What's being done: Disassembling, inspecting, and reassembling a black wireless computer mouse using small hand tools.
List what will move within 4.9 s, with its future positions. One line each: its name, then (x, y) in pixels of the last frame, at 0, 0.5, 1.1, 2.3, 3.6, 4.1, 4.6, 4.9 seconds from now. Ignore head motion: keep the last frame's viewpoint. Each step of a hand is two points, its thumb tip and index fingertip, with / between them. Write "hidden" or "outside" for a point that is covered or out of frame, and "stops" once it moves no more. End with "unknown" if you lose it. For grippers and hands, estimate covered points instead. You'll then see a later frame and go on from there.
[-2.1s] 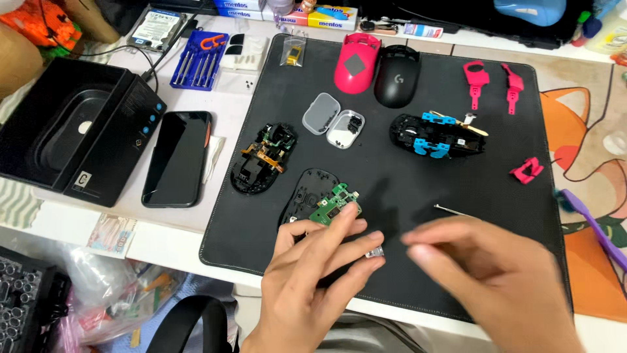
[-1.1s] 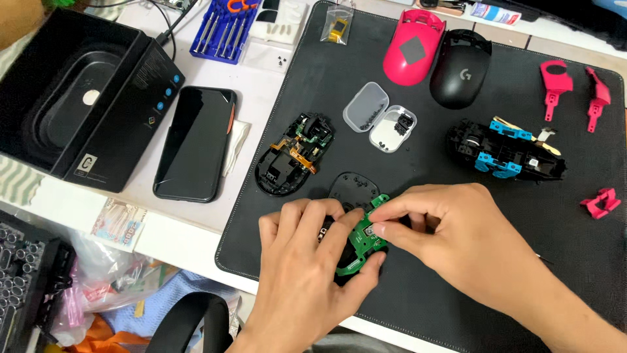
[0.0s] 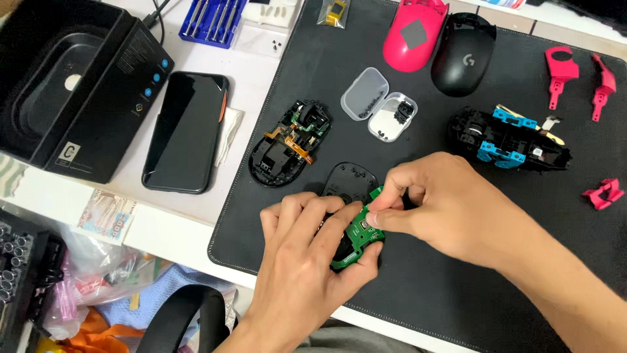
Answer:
green circuit board: (359, 233) (363, 222) (336, 201) (340, 208) (338, 208) (339, 209) (345, 210) (363, 236)
black mouse base plate: (347, 190) (347, 190) (332, 216) (339, 217) (336, 217) (338, 217) (343, 213) (355, 234)
left hand: (377, 241)/(359, 207) (370, 239)/(347, 189) (343, 254)/(319, 175) (345, 258)/(320, 206) (345, 261)/(311, 211) (347, 258)/(317, 217) (352, 262)/(322, 210) (363, 228)/(380, 188)
right hand: (369, 221)/(380, 230) (421, 216)/(392, 187) (372, 165)/(357, 161) (369, 170)/(353, 164) (362, 182)/(355, 169) (362, 184)/(362, 163) (370, 190)/(368, 171) (380, 206)/(369, 180)

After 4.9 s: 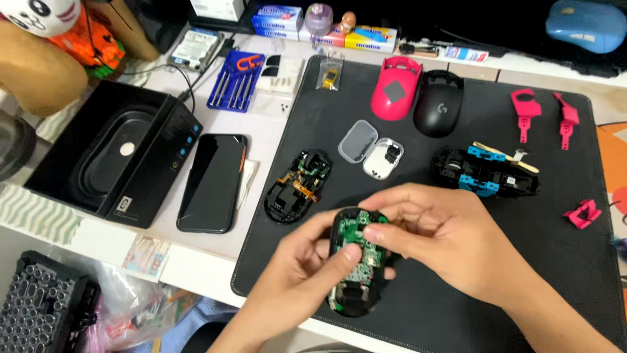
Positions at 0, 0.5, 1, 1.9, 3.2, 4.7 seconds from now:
green circuit board: (359, 260) (347, 253) (350, 251) (344, 245) (341, 256) (339, 257)
black mouse base plate: (357, 262) (346, 257) (350, 254) (342, 251) (341, 261) (338, 261)
thin silver precision screwdriver: (510, 260) (510, 260) (492, 247) (422, 167) (393, 213) (393, 217)
left hand: (356, 252)/(369, 219) (347, 233)/(361, 220) (353, 231)/(369, 212) (343, 225)/(357, 200) (348, 235)/(364, 211) (340, 224)/(357, 214)
right hand: (372, 234)/(362, 213) (538, 239)/(526, 236) (509, 262)/(506, 257) (417, 171)/(416, 164) (388, 218)/(386, 213) (384, 222)/(384, 216)

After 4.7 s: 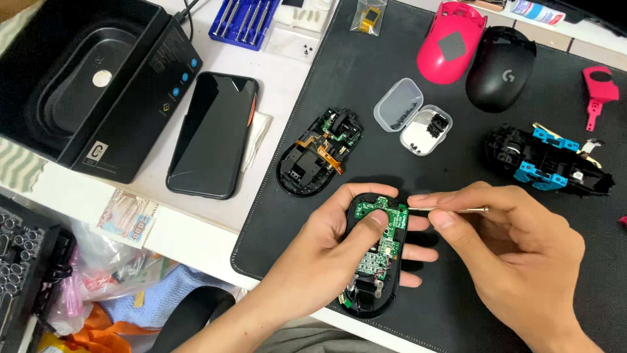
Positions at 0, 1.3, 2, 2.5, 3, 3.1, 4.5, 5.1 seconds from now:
green circuit board: (374, 251) (383, 261) (382, 253) (385, 256) (384, 255) (384, 256) (382, 240) (385, 245)
black mouse base plate: (372, 256) (378, 266) (378, 256) (381, 260) (380, 259) (380, 260) (379, 242) (383, 247)
thin silver precision screwdriver: (446, 209) (459, 245) (437, 236) (433, 242) (436, 239) (436, 239) (454, 253) (450, 253)
left hand: (384, 211)/(400, 199) (392, 226)/(402, 218) (389, 220)/(401, 202) (388, 221)/(402, 206) (391, 222)/(405, 205) (391, 223)/(405, 204) (395, 233)/(407, 202) (400, 238)/(410, 206)
right hand: (439, 215)/(440, 207) (453, 246)/(459, 246) (436, 228)/(439, 238) (437, 226)/(427, 240) (431, 231)/(433, 238) (433, 232)/(434, 238) (451, 241)/(443, 249) (447, 245)/(458, 256)

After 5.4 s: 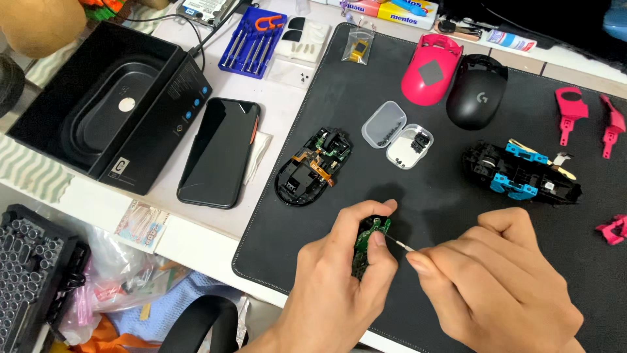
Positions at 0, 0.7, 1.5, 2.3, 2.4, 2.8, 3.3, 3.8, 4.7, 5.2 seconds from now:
green circuit board: (365, 247) (366, 245) (379, 253) (411, 242) (409, 242) (388, 230) (384, 237) (385, 234) (379, 234) (379, 234)
black mouse base plate: (363, 249) (364, 247) (375, 258) (415, 240) (412, 239) (388, 224) (383, 231) (385, 230) (377, 229) (377, 229)
thin silver precision screwdriver: (413, 251) (418, 250) (500, 239) (487, 196) (485, 192) (479, 183) (463, 184) (463, 186) (431, 234) (428, 237)
left hand: (380, 242)/(386, 213) (380, 238)/(384, 206) (381, 222)/(395, 194) (418, 220)/(418, 210) (435, 216)/(437, 195) (388, 248)/(402, 204) (388, 255)/(403, 207) (386, 253)/(404, 206) (385, 243)/(399, 217) (384, 243)/(402, 214)
right hand: (418, 245)/(435, 268) (423, 250)/(425, 257) (487, 235)/(496, 245) (517, 191)/(518, 202) (513, 193)/(512, 205) (477, 190)/(492, 202) (461, 190)/(466, 196) (462, 193)/(469, 203) (425, 240)/(434, 239) (419, 243)/(433, 242)

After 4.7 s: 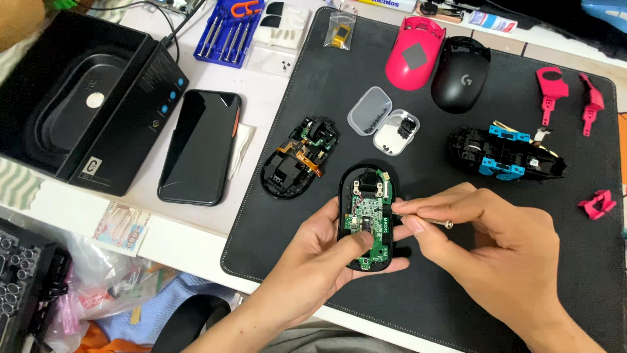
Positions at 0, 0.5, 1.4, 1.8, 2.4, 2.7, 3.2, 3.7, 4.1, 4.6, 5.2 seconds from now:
green circuit board: (367, 222) (367, 222) (368, 224) (366, 227) (366, 226) (360, 219) (358, 217) (358, 215) (356, 214) (363, 211) (362, 194)
black mouse base plate: (365, 217) (366, 217) (366, 219) (364, 222) (364, 222) (358, 215) (357, 214) (356, 211) (353, 210) (359, 209) (360, 190)
thin silver precision screwdriver: (419, 219) (416, 222) (414, 224) (416, 228) (417, 238) (418, 240) (414, 238) (407, 234) (406, 228) (415, 228) (479, 164)
left hand: (374, 230)/(387, 204) (373, 230)/(389, 200) (374, 224)/(383, 205) (379, 222)/(375, 216) (382, 225)/(376, 213) (377, 223)/(364, 205) (376, 220)/(361, 205) (373, 219)/(359, 207) (375, 218)/(359, 200) (375, 230)/(362, 196) (368, 206)/(379, 185)
right hand: (413, 225)/(422, 223) (408, 228)/(421, 226) (408, 228)/(422, 230) (407, 236)/(421, 231) (402, 243)/(419, 236) (409, 229)/(410, 237) (405, 233)/(415, 240) (406, 231)/(418, 242) (398, 230)/(406, 225) (412, 219)/(410, 232) (470, 167)/(476, 165)

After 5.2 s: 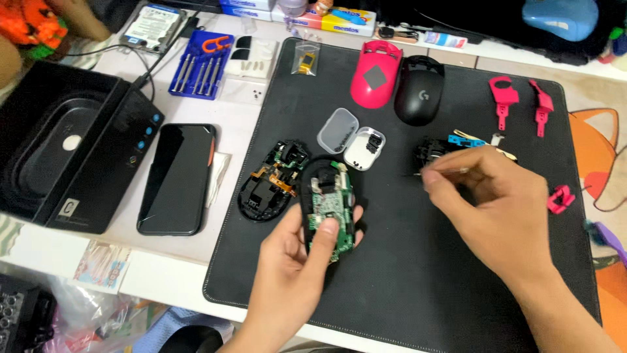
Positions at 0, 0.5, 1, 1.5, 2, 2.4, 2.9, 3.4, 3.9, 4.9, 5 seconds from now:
thin silver precision screwdriver: (435, 173) (417, 179) (414, 180) (409, 181) (406, 182) (409, 197) (387, 225) (383, 225) (381, 222) (377, 234) (377, 236)
left hand: (334, 222)/(345, 200) (343, 233)/(338, 189) (344, 236)/(340, 190) (344, 237)/(341, 191) (346, 242)/(340, 192) (350, 246)/(339, 193) (345, 242)/(353, 202) (345, 244)/(354, 213) (343, 241)/(354, 212) (337, 235)/(351, 202) (337, 235)/(351, 210)
right hand: (428, 176)/(432, 175) (411, 187)/(420, 179) (408, 186)/(418, 180) (404, 188)/(413, 180) (400, 191)/(409, 181) (404, 203)/(417, 201) (377, 235)/(393, 230) (377, 235)/(390, 230) (373, 234)/(386, 227) (369, 244)/(374, 237) (367, 242)/(367, 235)

